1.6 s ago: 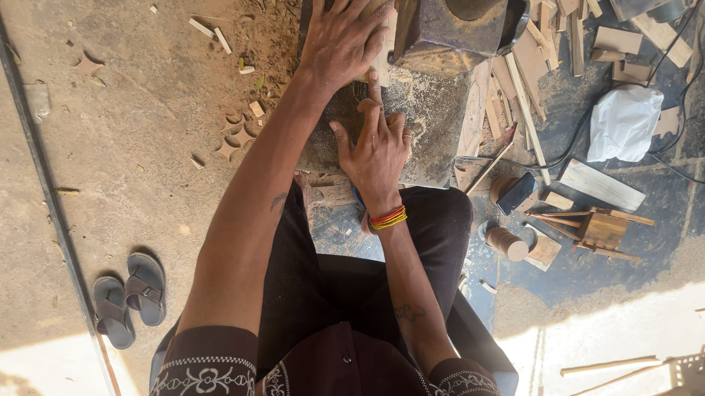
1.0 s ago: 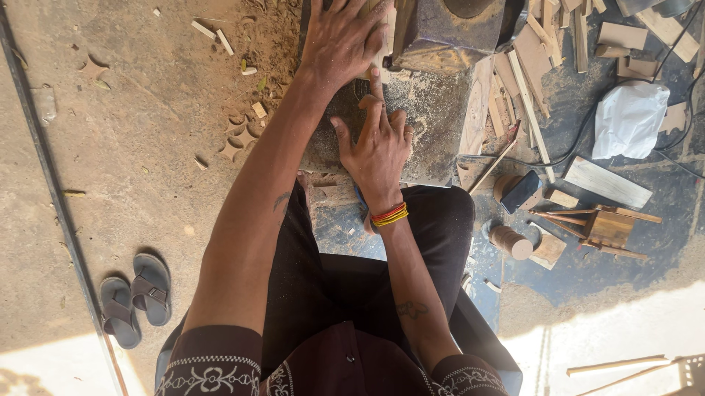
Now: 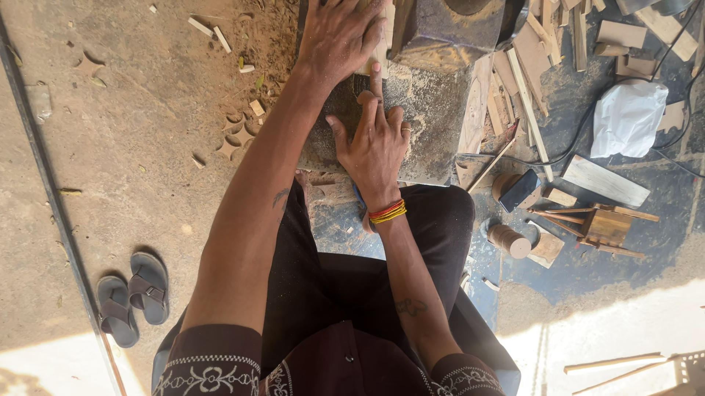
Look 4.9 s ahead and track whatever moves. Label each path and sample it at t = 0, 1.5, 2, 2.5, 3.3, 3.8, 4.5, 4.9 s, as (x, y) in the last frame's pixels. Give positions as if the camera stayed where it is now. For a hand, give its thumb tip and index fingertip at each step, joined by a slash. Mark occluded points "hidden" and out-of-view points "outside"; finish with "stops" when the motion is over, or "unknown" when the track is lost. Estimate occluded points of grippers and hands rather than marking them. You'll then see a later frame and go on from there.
pale wooden board with traced pattern: (370, 23) (370, 22) (373, 23) outside (278, 84) (343, 149) (370, 153) (374, 140)
right hand: (330, 116)/(361, 105) (325, 113)/(361, 102) (340, 97)/(383, 57) (377, 140)/(378, 130) (439, 139)/(432, 147) (367, 128)/(385, 103) (397, 118)/(408, 93) (398, 102)/(410, 78)

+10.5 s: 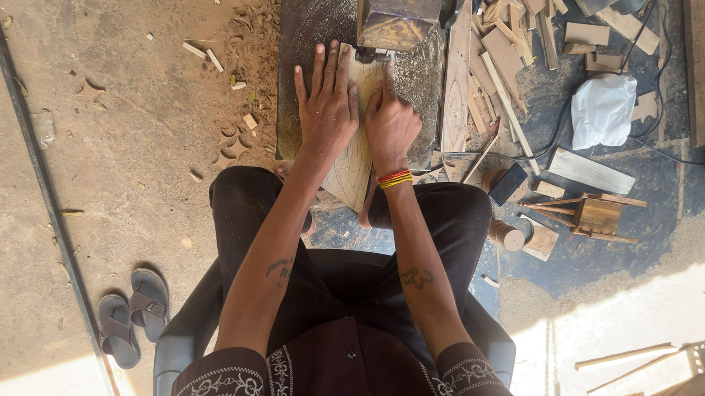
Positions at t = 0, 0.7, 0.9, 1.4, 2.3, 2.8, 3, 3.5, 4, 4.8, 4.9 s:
pale wooden board with traced pattern: (358, 125) (356, 125) (356, 125) (356, 124) (355, 123) (350, 113) (351, 110) (340, 99) (336, 89) (317, 85) (316, 86)
left hand: (353, 87)/(345, 49) (352, 85)/(345, 47) (351, 83)/(345, 45) (352, 81)/(345, 43) (353, 77)/(346, 40) (341, 92)/(338, 54) (378, 110)/(334, 71) (381, 110)/(337, 59) (366, 112)/(338, 53) (356, 102)/(340, 40) (366, 103)/(339, 43)
right hand: (382, 87)/(390, 63) (382, 87)/(392, 63) (382, 89)/(391, 66) (383, 84)/(390, 66) (383, 84)/(393, 62) (383, 82)/(390, 57) (404, 91)/(390, 66) (388, 71)/(395, 49) (386, 79)/(394, 57) (380, 90)/(392, 69) (383, 91)/(393, 70)

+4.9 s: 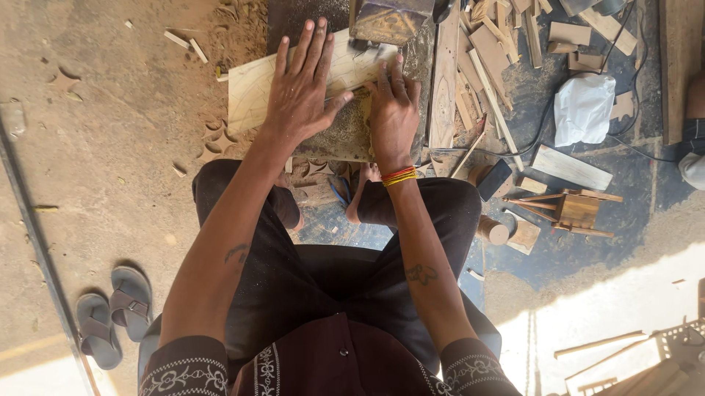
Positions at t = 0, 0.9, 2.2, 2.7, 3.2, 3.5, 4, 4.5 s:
pale wooden board with traced pattern: (305, 79) (298, 50) (302, 44) (299, 41) (298, 37) (296, 36) (325, 33) (339, 31)
left hand: (356, 97)/(328, 36) (344, 83)/(349, 27) (341, 88)/(349, 25) (344, 85)/(349, 25) (342, 80)/(349, 22) (339, 79)/(325, 34) (332, 57)/(326, 14) (340, 53)/(341, 10)
right hand: (372, 86)/(383, 64) (373, 95)/(380, 83) (369, 92)/(383, 66) (369, 90)/(384, 65) (370, 89)/(385, 64) (370, 85)/(383, 64) (362, 94)/(378, 74) (356, 96)/(376, 79)

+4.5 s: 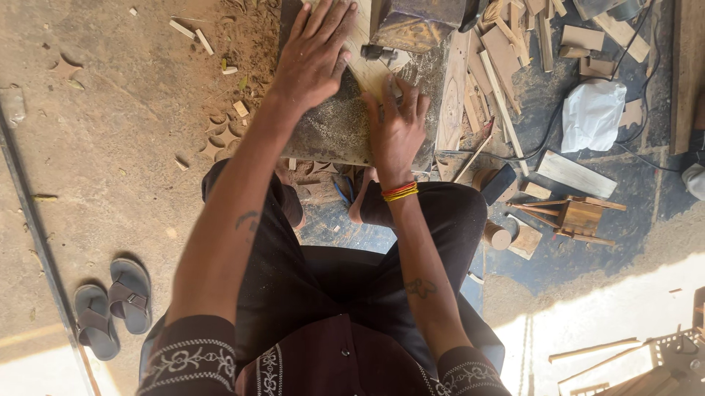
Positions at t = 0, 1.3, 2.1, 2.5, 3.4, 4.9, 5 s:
left hand: (350, 51)/(353, 6) (358, 70)/(358, 28) (356, 70)/(365, 31) (358, 70)/(364, 30) (356, 69)/(366, 30) stops
right hand: (365, 96)/(387, 79) (351, 95)/(391, 64) (359, 114)/(390, 69) stops

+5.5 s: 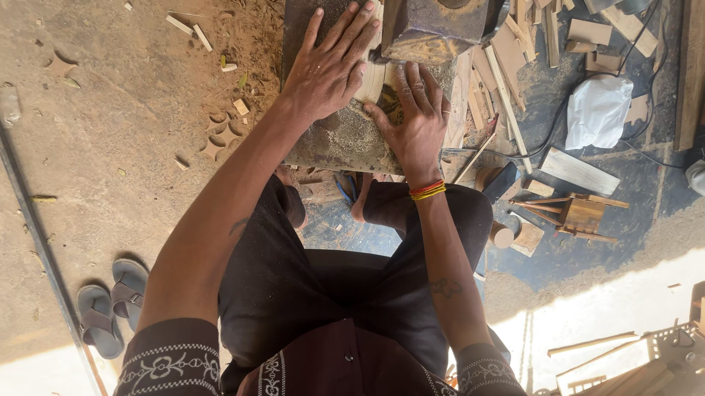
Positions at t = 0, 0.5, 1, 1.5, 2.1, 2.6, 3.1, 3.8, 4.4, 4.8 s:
right hand: (363, 109)/(399, 69) (364, 107)/(400, 66) (365, 105)/(400, 65) (366, 103)/(400, 69) (366, 102)/(401, 67) (367, 112)/(385, 85) (379, 98)/(380, 79) stops

